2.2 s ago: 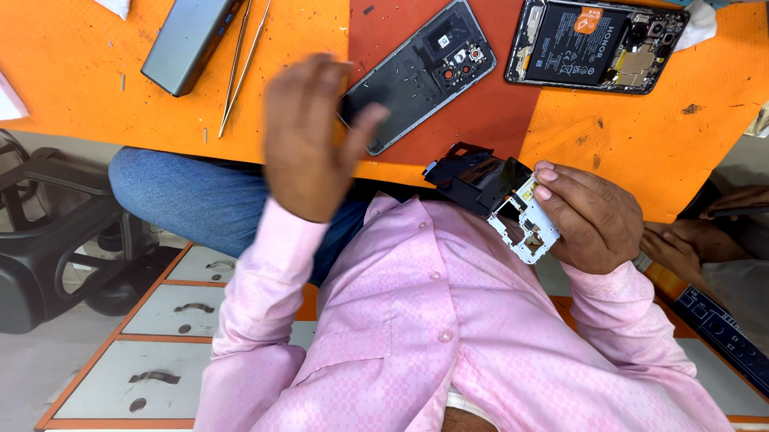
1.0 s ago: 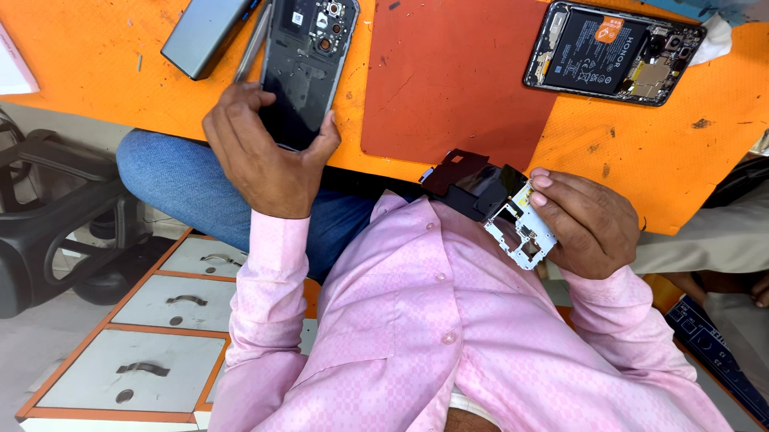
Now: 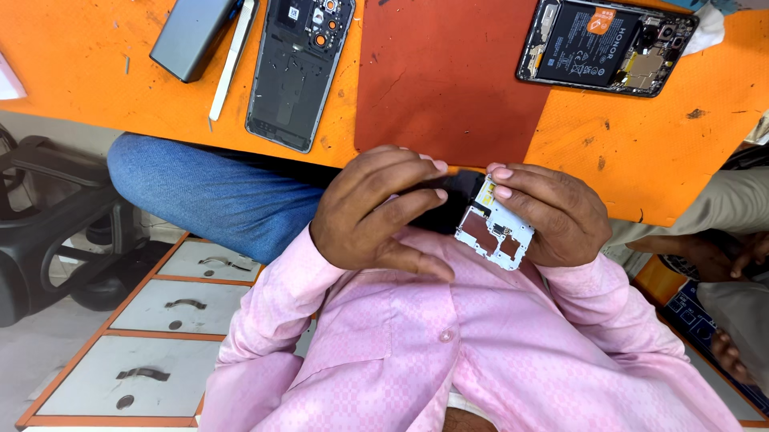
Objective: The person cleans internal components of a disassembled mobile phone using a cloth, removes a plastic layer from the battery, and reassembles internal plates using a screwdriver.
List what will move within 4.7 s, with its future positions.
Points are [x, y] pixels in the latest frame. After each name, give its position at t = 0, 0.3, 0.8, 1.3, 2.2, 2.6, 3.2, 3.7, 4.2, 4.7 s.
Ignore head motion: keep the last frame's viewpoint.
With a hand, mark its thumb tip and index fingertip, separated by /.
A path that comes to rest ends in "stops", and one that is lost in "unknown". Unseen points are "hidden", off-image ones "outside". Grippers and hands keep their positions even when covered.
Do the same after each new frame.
silver motherboard cover plate with black film: [483, 220] [476, 223] [464, 214] [453, 212] [423, 198] [404, 179] [392, 186] [383, 186] [351, 188] [367, 170]
opened phone with Honor battery: [606, 47] [606, 47] [606, 47] [611, 52] [523, 54] [504, 41] stops
left hand: [453, 274]/[434, 192] [446, 216]/[450, 201] [434, 217]/[437, 206] [429, 219]/[428, 209] [403, 205]/[400, 199] [387, 190]/[383, 185] [374, 200]/[371, 186] [364, 201]/[359, 193] [334, 196]/[324, 198] [344, 178]/[345, 181]
right hand: [481, 209]/[499, 186] [472, 208]/[488, 190] [486, 199]/[514, 157] [584, 100]/[622, 3] [515, 99]/outside [504, 124]/[506, 88] [487, 136]/[489, 130] [472, 134]/[480, 133] [344, 75]/[339, 63] [391, 124]/[373, 94]

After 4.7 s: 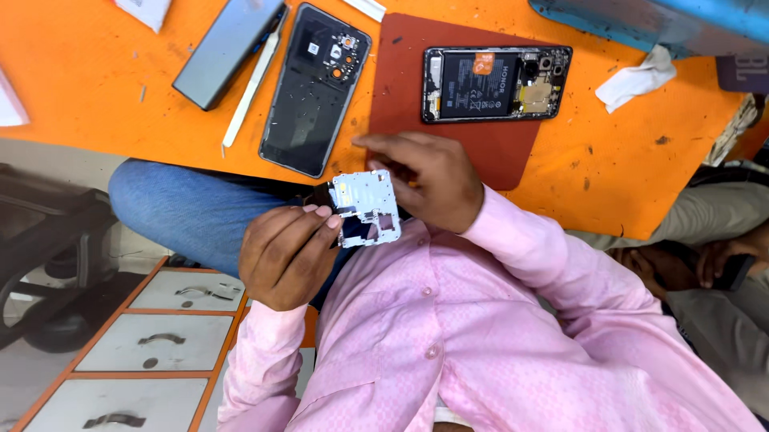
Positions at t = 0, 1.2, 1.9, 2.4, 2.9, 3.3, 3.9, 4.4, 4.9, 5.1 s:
silver motherboard cover plate with black film: [357, 209] [401, 156] [402, 163] [399, 161] [395, 168] [391, 178] [393, 172] [396, 169] [396, 165] [397, 160]
left hand: [334, 217]/[337, 220] [381, 167]/[388, 153] [370, 161]/[378, 154] [276, 124]/[270, 112] [319, 135]/[321, 122] [373, 167]/[377, 161] [273, 133]/[267, 121] [267, 127]/[262, 119] [264, 128]/[261, 122] [278, 130]/[272, 111]
right hand: [376, 167]/[359, 140] [455, 152]/[441, 154] [449, 152]/[439, 155] [449, 151]/[439, 152] [442, 156]/[433, 157] [439, 161]/[431, 160] [439, 158]/[431, 160] [444, 157]/[435, 158] [447, 154]/[437, 155] [450, 152]/[439, 154]

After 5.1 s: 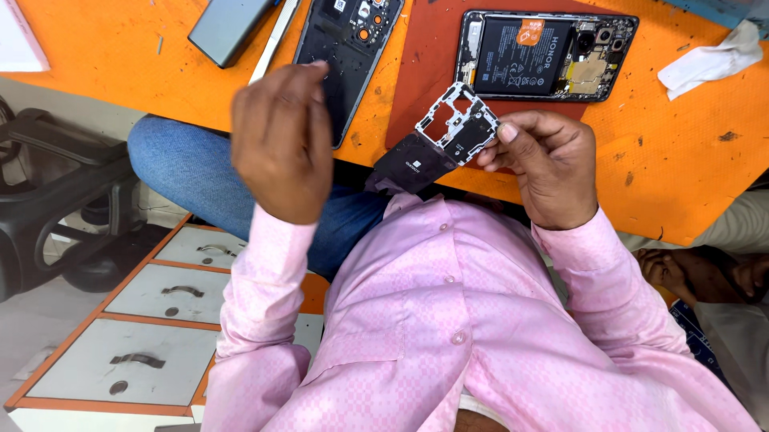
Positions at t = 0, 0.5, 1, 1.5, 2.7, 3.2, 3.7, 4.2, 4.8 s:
silver motherboard cover plate with black film: [446, 133] [458, 130] [432, 161] [403, 151] [513, 101] [509, 95] [549, 103] [545, 99] [503, 87]
opened phone with Honor battery: [546, 56] [546, 56] [546, 56] [545, 55] [477, 104] stops
left hand: [321, 92]/[317, 70] [452, 167]/[446, 94] [438, 205]/[412, 132] [401, 186]/[384, 121] [486, 146]/[514, 68] [486, 141]/[510, 55] [513, 153]/[558, 66] [512, 144]/[549, 57] [483, 132]/[501, 42]
right hand: [509, 129]/[495, 131] [508, 146]/[495, 142] [528, 114]/[561, 19] [532, 102]/[547, 0] [568, 143]/[617, 75] [558, 147]/[611, 74] [556, 151]/[614, 72] [585, 141]/[624, 71] [598, 136]/[627, 72]

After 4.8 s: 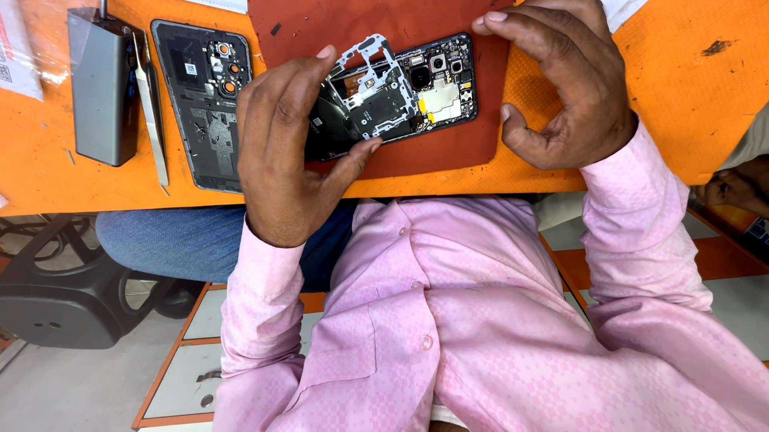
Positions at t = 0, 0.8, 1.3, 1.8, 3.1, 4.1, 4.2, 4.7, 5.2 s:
silver motherboard cover plate with black film: [364, 96] [361, 104] [406, 95] [430, 84] [442, 86] [440, 86] [440, 87] [428, 81] [391, 37]
left hand: [375, 140]/[323, 63] [364, 146]/[326, 81] [402, 147]/[373, 75] [414, 141]/[413, 44] [419, 140]/[433, 55] [419, 133]/[427, 42] [420, 132]/[427, 43] [411, 121]/[385, 50] [396, 46]/[374, 16]
right hand: [512, 98]/[502, 26] [481, 109]/[489, 27] [478, 114]/[491, 31] [481, 114]/[489, 21] [485, 107]/[495, 48] [507, 102]/[506, 49] [509, 101]/[509, 48] [515, 104]/[533, 41] [512, 95]/[517, 24]

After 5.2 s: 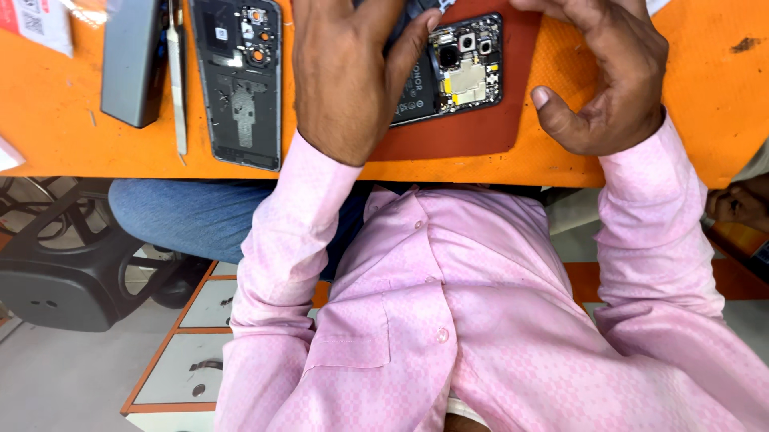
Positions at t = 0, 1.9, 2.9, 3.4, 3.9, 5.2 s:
silver motherboard cover plate with black film: [421, 7] hidden outside stops
left hand: [424, 19]/outside [82, 56]/[68, 53] outside unknown
right hand: [537, 79]/[547, 5] [539, 54]/outside [544, 62]/outside [575, 54]/outside [566, 42]/outside [542, 44]/outside

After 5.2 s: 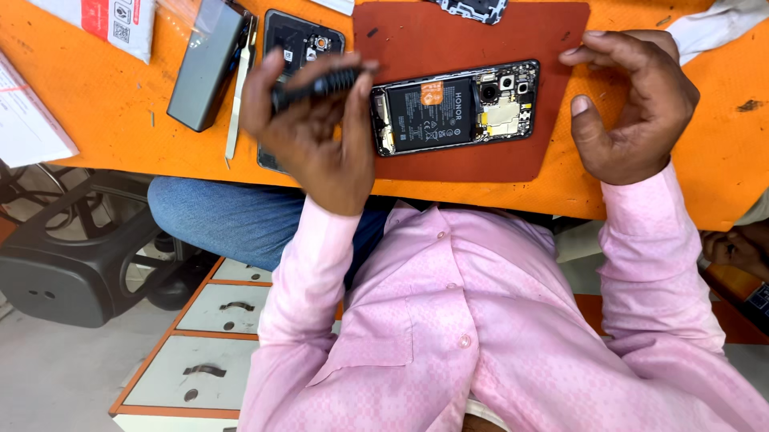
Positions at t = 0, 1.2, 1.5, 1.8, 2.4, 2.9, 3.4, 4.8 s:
dark precision screwdriver: [322, 86] [439, 124] [439, 123] [440, 123] [450, 130] [477, 142] [502, 140] [518, 163]
left hand: [361, 82]/[284, 63] [468, 139]/[408, 88] [469, 137]/[410, 82] [468, 138]/[410, 82] [477, 148]/[421, 90] [488, 149]/[472, 110] [506, 152]/[513, 133] [518, 186]/[557, 170]
right hand: [579, 89]/[596, 44] [490, 158]/[513, 134] [495, 154]/[509, 141] [497, 149]/[510, 141] [493, 157]/[513, 133] [525, 150]/[527, 133] [528, 147]/[526, 125] [510, 161]/[516, 127]

